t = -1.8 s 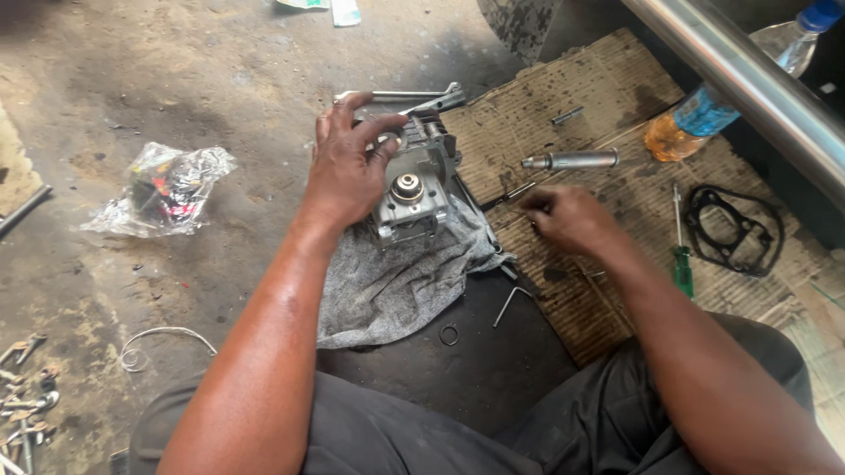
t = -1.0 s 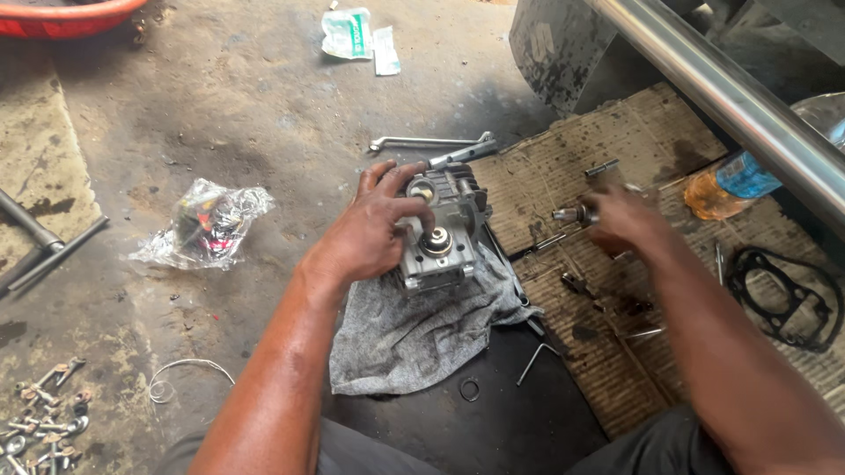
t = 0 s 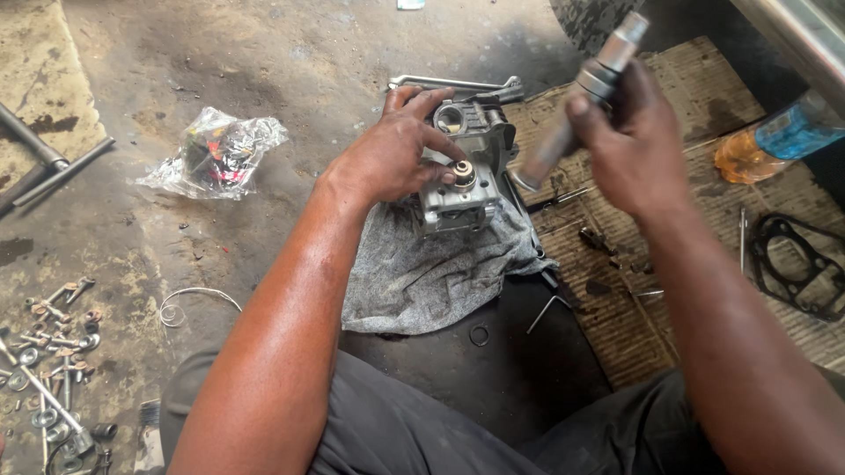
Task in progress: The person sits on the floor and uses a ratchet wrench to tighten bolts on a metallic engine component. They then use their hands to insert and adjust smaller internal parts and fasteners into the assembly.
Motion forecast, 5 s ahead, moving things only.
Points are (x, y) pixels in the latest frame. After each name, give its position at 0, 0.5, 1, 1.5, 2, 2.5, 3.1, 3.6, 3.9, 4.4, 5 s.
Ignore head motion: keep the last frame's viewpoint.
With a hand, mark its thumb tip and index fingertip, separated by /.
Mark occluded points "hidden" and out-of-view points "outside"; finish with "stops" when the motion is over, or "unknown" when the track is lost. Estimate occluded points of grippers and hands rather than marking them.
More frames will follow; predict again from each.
thick cylindrical steel driver tool: (581, 103) (503, 116) (517, 109) (498, 123) (516, 114) (491, 131) (529, 89) (478, 119) (487, 117) (562, 86) (487, 115)
left hand: (447, 191)/(463, 164) (452, 192)/(462, 164) (447, 203)/(462, 163) (443, 206)/(463, 164) (429, 184)/(462, 161) (423, 184)/(453, 165) (426, 155)/(426, 84) (433, 131)/(434, 99) (434, 124)/(437, 95) (451, 173)/(436, 104) (444, 180)/(424, 97)
right hand: (577, 104)/(590, 75) (493, 129)/(505, 88) (501, 119)/(519, 76) (486, 139)/(511, 86) (498, 122)/(516, 85) (475, 149)/(499, 104) (513, 93)/(547, 56) (469, 132)/(500, 98) (472, 128)/(506, 94) (545, 92)/(585, 58) (478, 125)/(499, 91)

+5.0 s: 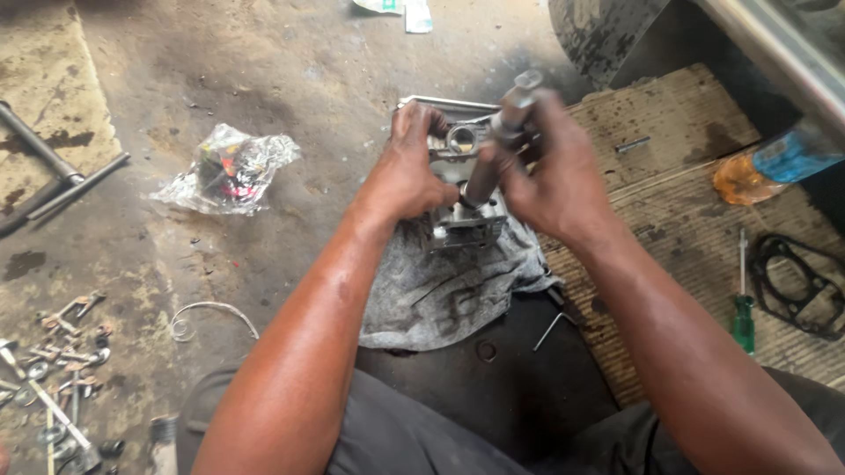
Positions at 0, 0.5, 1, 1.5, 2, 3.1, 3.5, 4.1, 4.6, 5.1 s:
aluminium engine cylinder head: (463, 182) (464, 183) (464, 182) (458, 181) (453, 156) (456, 234) stops
thick cylindrical steel driver tool: (500, 139) (499, 140) (695, 229) (705, 242) (718, 258) stops
steel rocker arm: (597, 258) (597, 258) (597, 258) (597, 258) hidden (589, 246) (502, 214) (438, 145) (495, 193) (495, 200)
short steel rocker shaft: hidden hidden (574, 214) (574, 214) (574, 214) (574, 214) (570, 215) (599, 184) hidden hidden
left hand: (452, 198)/(432, 118) (459, 190)/(438, 114) (472, 204)/(444, 119) (422, 232)/(350, 156) (449, 214)/(417, 175) (461, 163)/(440, 148) (514, 194)/(520, 180) (427, 117)/(442, 108) (482, 207)/(485, 187) (492, 206)/(506, 192)
right hand: (487, 147)/(508, 115) (486, 146)/(511, 116) (648, 210)/(662, 178) (560, 190)/(590, 125) (457, 143)/(481, 127) (591, 266)/(589, 247) (580, 205)/(573, 194) (594, 184)/(599, 183) (511, 211)/(487, 224) (521, 221)/(514, 210)

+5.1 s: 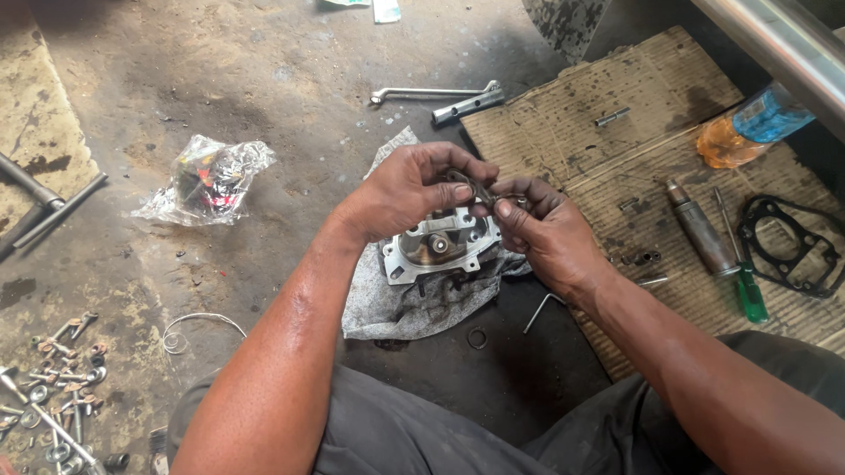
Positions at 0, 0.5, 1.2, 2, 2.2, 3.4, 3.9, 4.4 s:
steel rocker arm: (469, 187) (470, 193) (455, 275) (443, 243) (442, 241) stops
left hand: (471, 193)/(484, 177) (466, 195)/(480, 182) (414, 259)/(439, 213) (427, 248)/(444, 205) (422, 251)/(443, 207) (414, 249)/(434, 220) stops
right hand: (503, 205)/(495, 194) (499, 202)/(489, 204) (451, 286)/(465, 280) (443, 255)/(448, 245) (443, 250)/(449, 241) (495, 191)/(490, 187) (487, 208)/(484, 215) (475, 203)/(477, 218)

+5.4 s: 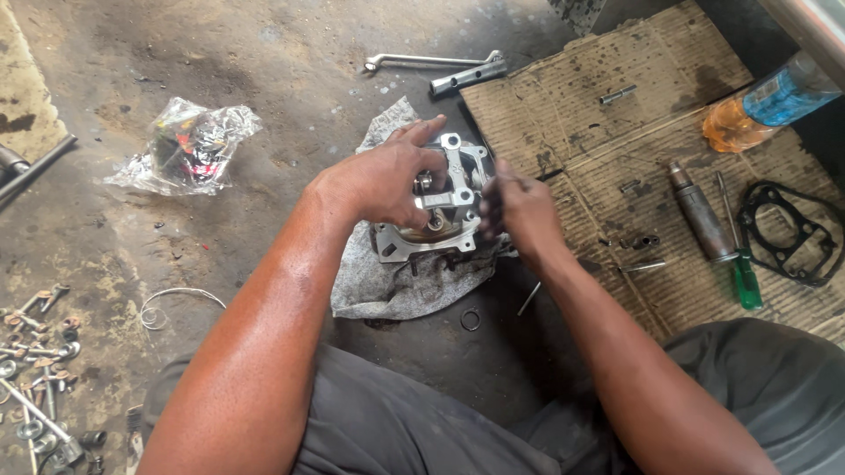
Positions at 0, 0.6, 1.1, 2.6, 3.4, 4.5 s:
aluminium engine cylinder head: (432, 199) (430, 199) (433, 200) (428, 201) (408, 202) (409, 200)
steel rocker arm: (644, 241) (644, 241) (644, 241) (644, 241) (639, 244) (528, 173)
green-handled screwdriver: (738, 253) (753, 231) (765, 213) (688, 201) hidden (746, 251)
left hand: (416, 229)/(436, 194) (425, 228)/(435, 190) (429, 232)/(433, 187) (444, 234)/(434, 141) (347, 160)/(432, 235) (515, 190)/(499, 171)
right hand: (500, 166)/(487, 204) (624, 179)/(624, 172) (715, 195)/(734, 195) (658, 202)/(667, 201) (634, 266)/(631, 231) (531, 194)/(524, 160)

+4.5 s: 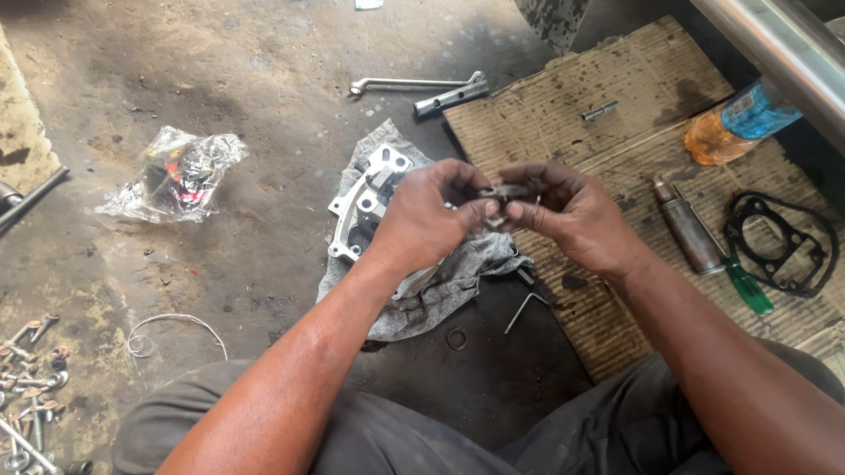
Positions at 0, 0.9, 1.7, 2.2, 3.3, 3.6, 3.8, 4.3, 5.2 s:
aluminium engine cylinder head: (389, 218) (389, 218) (418, 212) (414, 199) stops
steel rocker arm: (504, 194) (485, 190) (466, 197) hidden hidden hidden hidden hidden hidden
short steel rocker shaft: (633, 280) (633, 280) (633, 280) hidden (617, 283) (593, 235) (485, 189) (457, 204) (459, 201)
left hand: (498, 208)/(482, 189) (475, 204)/(471, 185) (437, 255)/(433, 156) (440, 154)/(413, 121) (422, 179)/(414, 173) (420, 180)/(416, 176) (419, 180)/(417, 176) (427, 184)/(421, 177) (427, 179)/(428, 166)
right hand: (515, 211)/(508, 177) (508, 201)/(504, 192) (468, 208)/(460, 199) (438, 167)/(429, 161) (628, 290)/(631, 277) (582, 254)/(586, 254) (510, 197)/(501, 189) (467, 209)/(459, 211) (459, 211)/(475, 225)

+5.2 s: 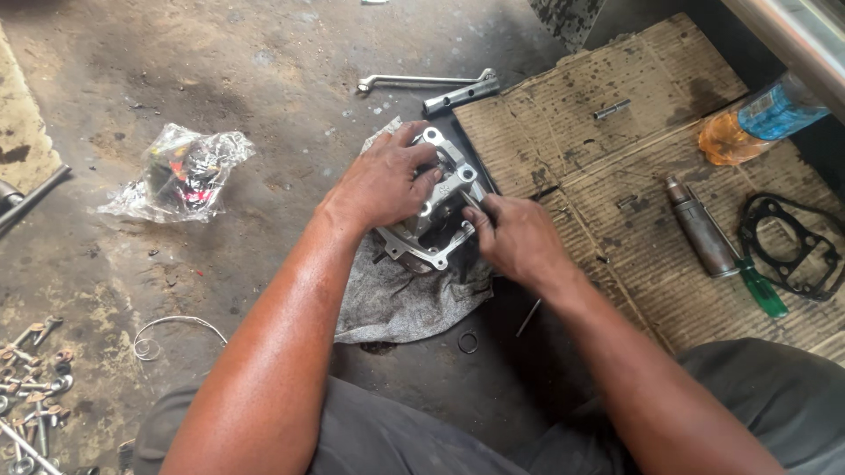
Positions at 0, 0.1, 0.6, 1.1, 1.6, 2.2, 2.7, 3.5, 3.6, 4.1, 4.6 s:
aluminium engine cylinder head: (430, 199) (429, 199) (433, 198) (434, 199) (430, 197) (419, 198) (419, 195) (434, 200) (433, 200) (408, 195) (408, 195)
small dark adjusting screw: (603, 259) (603, 259) (603, 259) (603, 259) (603, 259) (603, 259) (603, 259) (601, 268) (588, 281) (545, 186) (520, 183)
left hand: (436, 179)/(437, 165) (435, 179)/(437, 167) (428, 193)/(414, 143) (431, 219)/(418, 139) (444, 211)/(420, 131) (470, 196)/(441, 128) (467, 194)/(443, 127) (437, 155)/(445, 149) (441, 154)/(448, 150) (536, 211)/(543, 187) (508, 186)/(508, 175)
right hand: (467, 211)/(483, 226) (473, 199)/(478, 226) (467, 218)/(465, 152) (470, 202)/(471, 145) (470, 193)/(473, 162) (614, 193)/(640, 198) (597, 260)/(612, 248) (595, 266)/(594, 258) (591, 283)/(590, 268) (548, 196)/(542, 196) (533, 177)/(522, 182)

